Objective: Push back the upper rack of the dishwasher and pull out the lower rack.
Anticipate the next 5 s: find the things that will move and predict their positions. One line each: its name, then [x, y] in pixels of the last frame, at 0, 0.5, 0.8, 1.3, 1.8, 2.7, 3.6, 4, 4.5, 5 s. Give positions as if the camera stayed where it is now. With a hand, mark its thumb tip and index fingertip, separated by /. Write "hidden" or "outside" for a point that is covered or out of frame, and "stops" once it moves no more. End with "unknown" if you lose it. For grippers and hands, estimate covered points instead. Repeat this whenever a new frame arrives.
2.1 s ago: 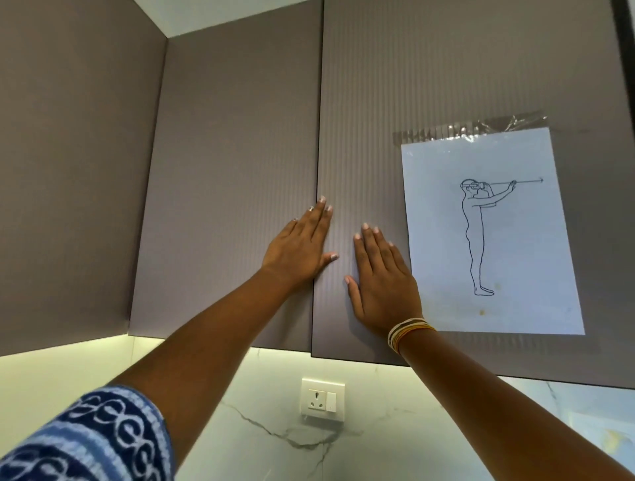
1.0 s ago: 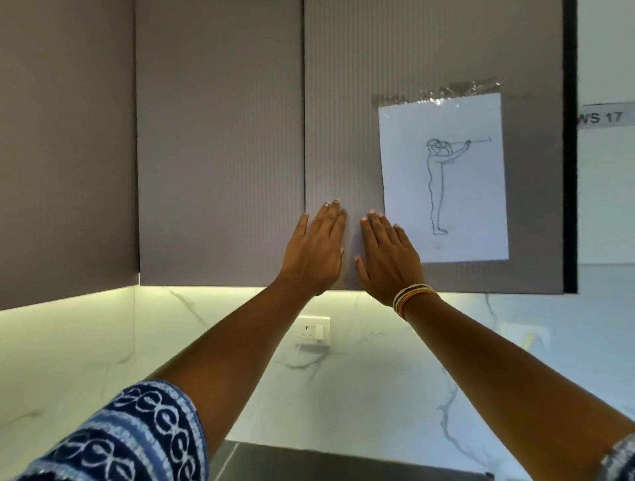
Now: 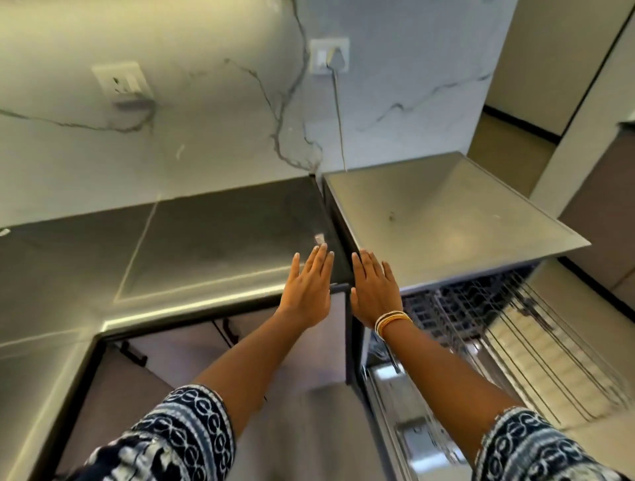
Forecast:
shallow grey wire dishwasher rack: [516, 352] [516, 352] [516, 352] [514, 368] [501, 348] [468, 310] [463, 300] [443, 301] [420, 292] [420, 292]
wire dishwasher rack with cutlery basket: hidden hidden [445, 321] [445, 321] [445, 321] [445, 321] [445, 321] [445, 321] [423, 315] [415, 318]
left hand: [326, 288]/[328, 250] [427, 353]/[428, 318] [460, 352]/[466, 320] [461, 320]/[469, 287] [455, 299]/[466, 268] [468, 302]/[467, 268] [457, 295]/[465, 269] [437, 329]/[452, 304] [417, 353]/[419, 333] [399, 368]/[399, 351]
right hand: [354, 290]/[357, 254] [454, 378]/[471, 350] [505, 419]/[534, 401] [515, 440]/[557, 442] [510, 428]/[538, 417] [459, 341]/[480, 340] [448, 309]/[458, 311] [444, 320]/[451, 322] [423, 343]/[429, 330] [421, 340]/[422, 330]

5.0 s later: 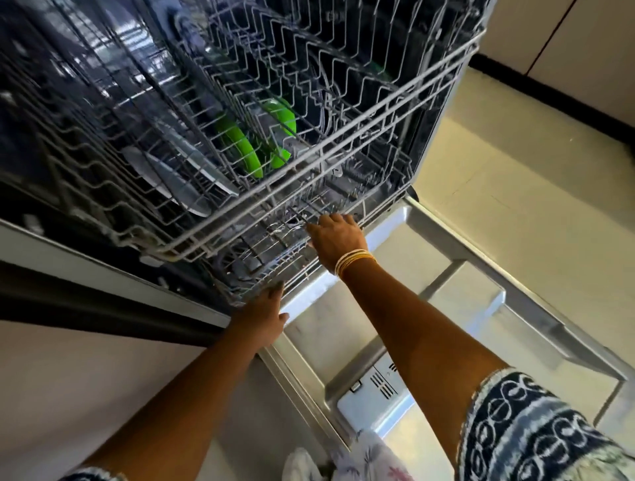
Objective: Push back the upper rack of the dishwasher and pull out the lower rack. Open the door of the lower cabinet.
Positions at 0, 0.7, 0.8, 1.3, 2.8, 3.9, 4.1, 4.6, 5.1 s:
wire dishwasher rack with cutlery basket: [288, 203] [367, 275] [378, 291] [428, 340] [437, 324] stops
mauve cabinet door with black handle: [74, 382] [74, 382] [74, 382] [74, 382] [74, 382] outside outside outside outside
left hand: [287, 311]/[280, 277] [386, 449]/[376, 394] [408, 477]/[393, 417] outside unknown
right hand: [309, 242]/[308, 221] [427, 372]/[424, 356] [449, 398]/[446, 380] [528, 478]/[521, 450] unknown

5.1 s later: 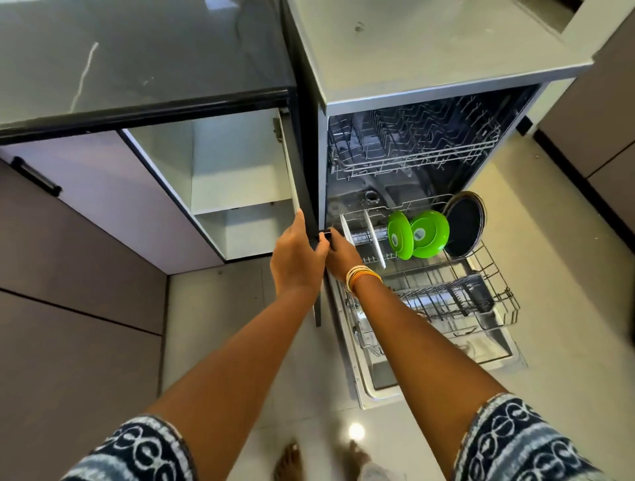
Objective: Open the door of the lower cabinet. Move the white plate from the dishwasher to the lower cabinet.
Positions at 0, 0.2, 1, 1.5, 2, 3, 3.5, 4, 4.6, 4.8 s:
mauve cabinet door with black handle: [303, 203] [303, 195] [316, 203] stops
white plate: [348, 236] [348, 236] [353, 240] [350, 234] [382, 258] [348, 341] [251, 287] [235, 210] [235, 163] [235, 153]
white plate: [374, 239] [374, 239] [375, 233] [371, 239] [385, 256] [348, 337] [250, 284] [236, 206] [235, 159] [235, 149]
left hand: [319, 237]/[300, 208] [337, 241]/[345, 214] [359, 244]/[341, 239] [356, 240]/[352, 241] [361, 239]/[359, 240] [318, 354]/[310, 341] [215, 304]/[210, 289] [212, 223]/[203, 218] [219, 173]/[218, 174] [221, 163]/[218, 169]
right hand: [321, 243]/[320, 248] [324, 251]/[318, 247] [382, 251]/[374, 255] [380, 263]/[374, 258] [409, 290]/[405, 283] [390, 374]/[381, 340] [289, 310]/[291, 287] [261, 218]/[260, 208] [255, 166]/[255, 165] [256, 155]/[256, 157]

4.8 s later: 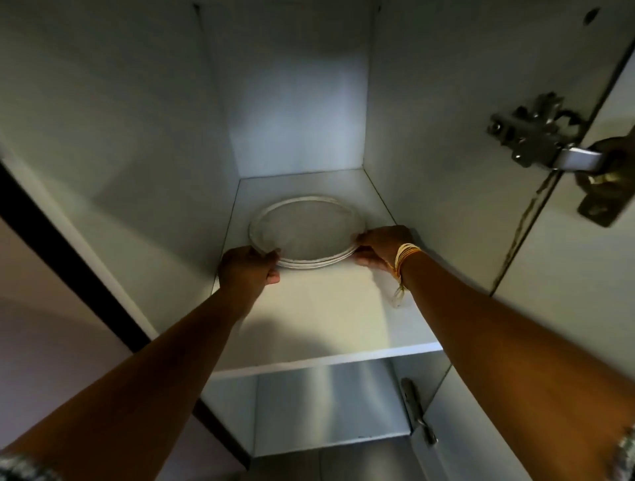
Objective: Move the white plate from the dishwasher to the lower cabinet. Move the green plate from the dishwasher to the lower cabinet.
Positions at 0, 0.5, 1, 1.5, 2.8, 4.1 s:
white plate: [306, 234] [304, 203] stops
white plate: [307, 228] [304, 197] stops
left hand: [279, 251]/[273, 262] [283, 247]/[268, 238] [313, 389]/[275, 328] unknown
right hand: [352, 238]/[353, 242] [346, 237]/[353, 221] [356, 424]/[389, 345] unknown

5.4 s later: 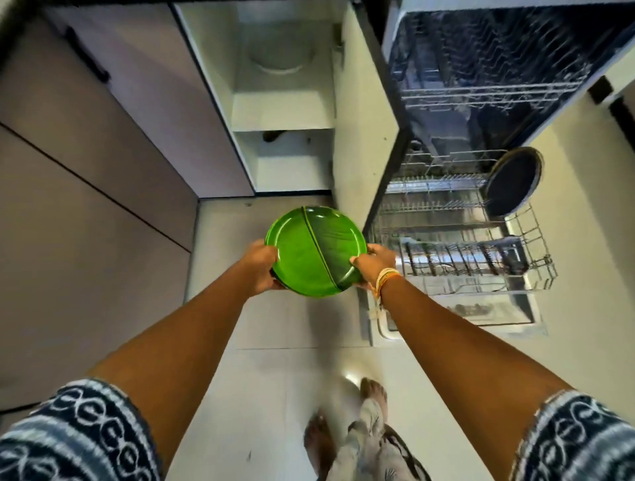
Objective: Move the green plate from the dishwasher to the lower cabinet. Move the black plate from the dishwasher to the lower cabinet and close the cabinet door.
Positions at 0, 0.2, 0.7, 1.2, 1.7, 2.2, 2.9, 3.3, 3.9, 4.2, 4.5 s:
green plate: [316, 254] [278, 219] [268, 124] [279, 103] [279, 92] stops
green plate: [316, 250] [277, 215] [267, 120] [278, 99] [279, 88] stops
left hand: [275, 259]/[288, 243] [247, 212]/[257, 203] [237, 134]/[238, 121] [256, 105]/[257, 102] [269, 95]/[257, 102] [267, 126]/[261, 112] [259, 197]/[246, 169] [305, 255]/[298, 221] [437, 223]/[432, 198] [469, 199]/[461, 177] [477, 189]/[470, 172]
right hand: [346, 260]/[346, 252] [309, 224]/[310, 220] [299, 126]/[295, 124] [301, 104]/[303, 99] [294, 91]/[300, 95] [286, 118]/[297, 115] [290, 198]/[294, 194] [341, 250]/[343, 253] [451, 224]/[449, 228] [482, 210]/[477, 211] [515, 193]/[525, 190]

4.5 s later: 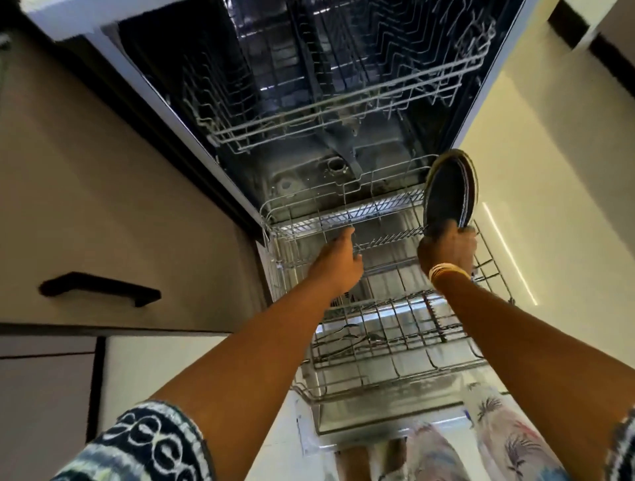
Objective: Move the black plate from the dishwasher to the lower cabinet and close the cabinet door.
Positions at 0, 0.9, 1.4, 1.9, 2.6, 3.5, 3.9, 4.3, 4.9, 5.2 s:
black speckled plate: [447, 198] [451, 209] [386, 227] [362, 237] [356, 282] [164, 404] [97, 322] [138, 262] [205, 223] [212, 219]
golden brown plate: [455, 190] [455, 190] [455, 190] [461, 199] [365, 299] [123, 450] [47, 348] [105, 273] [190, 233] [198, 229]
left hand: [360, 255]/[352, 224] [377, 252]/[370, 235] [344, 257]/[348, 247] [333, 269]/[332, 266] [298, 323]/[303, 305] outside/[4, 479] outside [27, 298]/[35, 277] [160, 244]/[164, 238] [172, 245]/[172, 239]
right hand: [429, 239]/[447, 230] [470, 196]/[476, 190] [450, 184]/[454, 190] [488, 202]/[486, 206] [422, 263]/[412, 283] [175, 433]/[188, 416] [89, 326]/[61, 334] [132, 257]/[140, 255] [209, 229]/[205, 232] [214, 225]/[214, 226]

